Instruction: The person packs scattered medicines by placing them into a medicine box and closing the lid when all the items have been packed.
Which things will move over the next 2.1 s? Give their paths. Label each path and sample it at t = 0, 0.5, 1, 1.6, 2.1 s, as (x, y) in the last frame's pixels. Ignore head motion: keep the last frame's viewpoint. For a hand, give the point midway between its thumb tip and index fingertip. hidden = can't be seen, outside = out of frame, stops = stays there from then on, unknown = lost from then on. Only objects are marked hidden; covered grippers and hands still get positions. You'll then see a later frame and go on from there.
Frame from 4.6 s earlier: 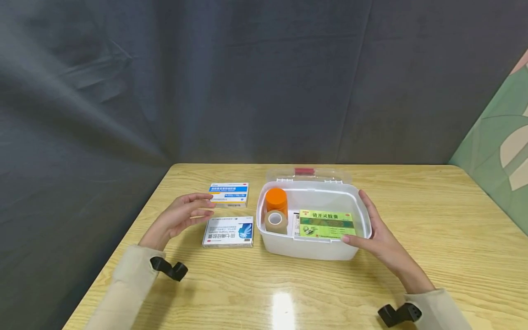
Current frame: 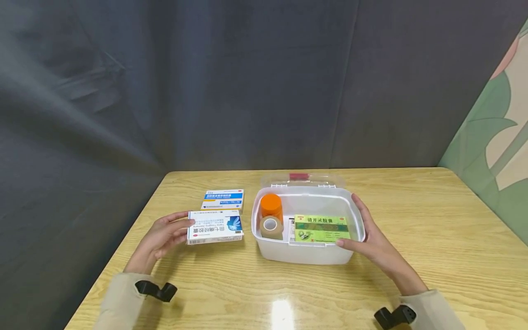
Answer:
white medicine carton with blue wing picture: (215, 226) (212, 220) (213, 209) (227, 200) (241, 195)
left hand: (197, 216) (194, 212) (194, 203) (208, 193) (221, 189)

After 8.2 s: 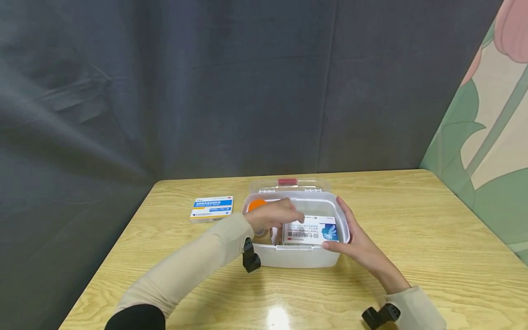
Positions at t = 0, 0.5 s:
left hand: (304, 223) (304, 210)

